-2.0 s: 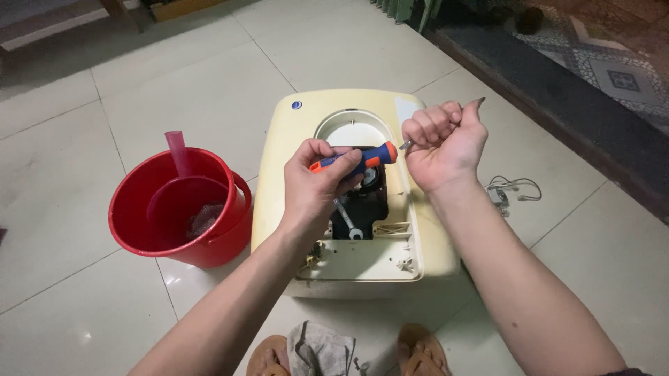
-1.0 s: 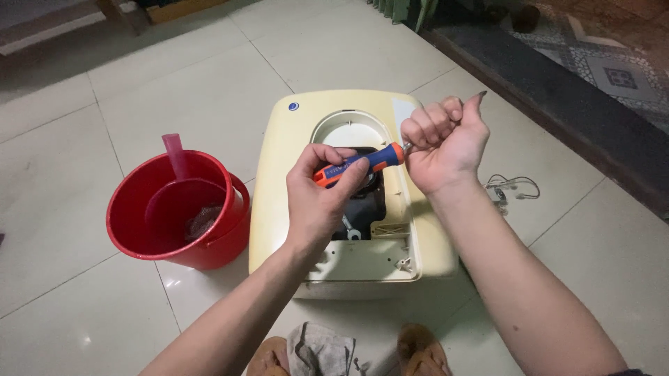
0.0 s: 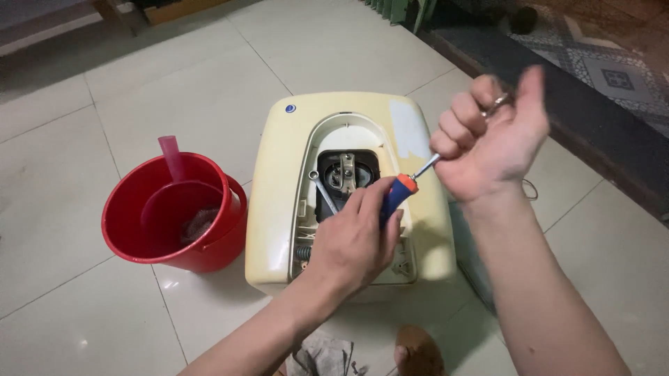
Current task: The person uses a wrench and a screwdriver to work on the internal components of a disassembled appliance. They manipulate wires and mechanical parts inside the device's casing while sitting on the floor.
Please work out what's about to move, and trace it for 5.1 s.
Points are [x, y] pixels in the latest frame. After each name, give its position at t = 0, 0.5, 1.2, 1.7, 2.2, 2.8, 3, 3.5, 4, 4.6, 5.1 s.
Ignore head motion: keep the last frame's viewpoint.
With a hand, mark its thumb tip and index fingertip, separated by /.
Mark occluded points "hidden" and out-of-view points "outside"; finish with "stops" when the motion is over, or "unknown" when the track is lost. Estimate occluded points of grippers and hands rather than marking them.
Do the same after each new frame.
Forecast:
blue and orange screwdriver: [397, 192] [410, 187] [325, 79] [360, 73] [354, 71] [354, 72] [352, 67] [358, 69] [354, 70] [348, 93] [348, 96]
left hand: [398, 215]/[393, 181] [413, 205]/[415, 186] [309, 53]/outside [372, 80]/[378, 17] [368, 79]/[371, 17] [378, 78]/[358, 23] [377, 82]/[353, 24] [381, 87]/[359, 31] [380, 83]/[339, 38] [391, 52]/[360, 38] [378, 47]/[363, 21]
right hand: [537, 70]/[489, 114] [520, 53]/[495, 110] [414, 110]/[386, 121] [339, 157]/[341, 157] [343, 151]/[342, 151] [349, 151]/[348, 150] [345, 148]/[344, 148] [346, 149]/[343, 148] [346, 151]/[343, 150] stops

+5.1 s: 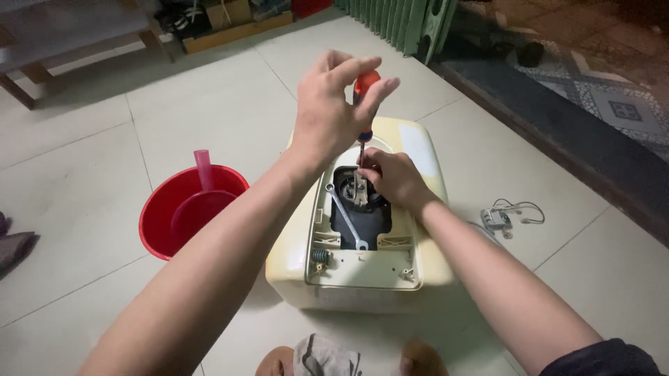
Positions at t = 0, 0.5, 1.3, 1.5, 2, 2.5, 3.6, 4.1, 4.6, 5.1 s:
blue and orange screwdriver: [365, 120] [365, 122] [370, 102] [365, 113] [357, 118] [361, 114] [366, 122] [362, 117] [360, 108] [363, 110]
left hand: [391, 82]/[380, 62] [390, 97]/[383, 68] [389, 89]/[399, 68] [393, 89]/[391, 69] [384, 96]/[379, 69] [388, 107]/[386, 74] [383, 94]/[388, 69] [372, 93]/[378, 76] [378, 112]/[372, 58] [378, 117]/[378, 69]
right hand: [361, 170]/[361, 169] [360, 170]/[361, 168] [359, 156]/[354, 134] [350, 143]/[363, 153] [346, 137]/[355, 124] [355, 131]/[365, 126] [356, 174]/[356, 172] [357, 172]/[365, 176] stops

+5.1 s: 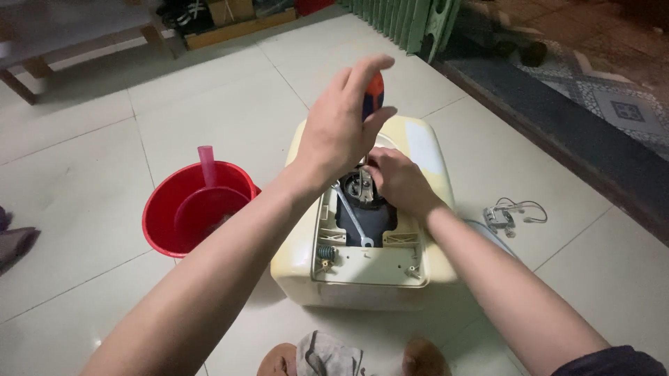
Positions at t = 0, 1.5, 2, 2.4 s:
blue and orange screwdriver: [371, 107] [345, 149] [398, 115] [422, 114]
left hand: [388, 113]/[389, 64] [350, 159]/[337, 135] outside/[190, 356] outside/[432, 352]
right hand: [367, 168]/[369, 170] [385, 150]/[386, 146] [408, 145]/[405, 150] [425, 143]/[420, 150]

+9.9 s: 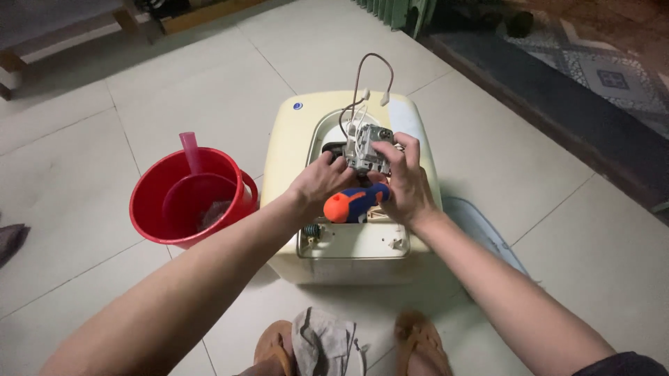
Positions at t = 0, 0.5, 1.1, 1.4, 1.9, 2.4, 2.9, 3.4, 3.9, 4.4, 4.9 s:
blue and orange screwdriver: [364, 201] [368, 197] [358, 208] [361, 229] [345, 239] [398, 121] [389, 117] [383, 120] [360, 142] [353, 147] [352, 147]
silver combination wrench: hidden hidden [313, 163] hidden hidden hidden [347, 223] [352, 214] [348, 205] stops
grey metal mechanism with wires: [369, 149] [366, 150] [359, 157] [347, 175] [344, 196] [343, 203] [351, 205] [352, 200] stops
left hand: [322, 198]/[338, 184] [326, 201]/[336, 185] [313, 168]/[307, 151] [345, 170]/[337, 191] [340, 202]/[325, 206] [327, 166]/[299, 188] [343, 228]/[354, 188] [347, 229]/[354, 185] [346, 223]/[349, 184] [344, 226]/[347, 188] [340, 228]/[346, 190]
right hand: [367, 176]/[373, 146] [369, 171]/[377, 146] [360, 182]/[369, 156] [355, 201]/[358, 167] [346, 211]/[349, 174] [392, 158]/[407, 148] [406, 162]/[398, 146] [403, 169]/[385, 170] [385, 188]/[378, 183] [379, 184]/[376, 186] [373, 180]/[373, 180]

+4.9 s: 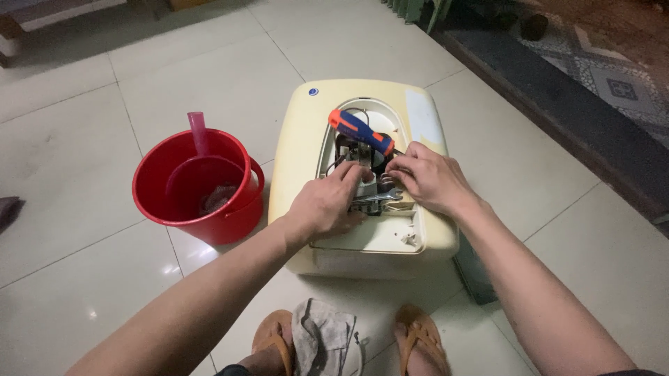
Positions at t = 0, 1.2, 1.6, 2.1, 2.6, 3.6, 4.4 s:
left hand: [355, 220]/[364, 182] [360, 216]/[374, 186] [365, 216]/[381, 188] [363, 215]/[383, 186] [364, 215]/[383, 185] [363, 217]/[371, 174] [363, 217]/[369, 176]
right hand: [391, 172]/[390, 173] [391, 175]/[390, 180] [392, 183]/[394, 181] [391, 181]/[390, 181] [390, 179]/[394, 181] [397, 191]/[396, 179] [396, 190]/[394, 177]

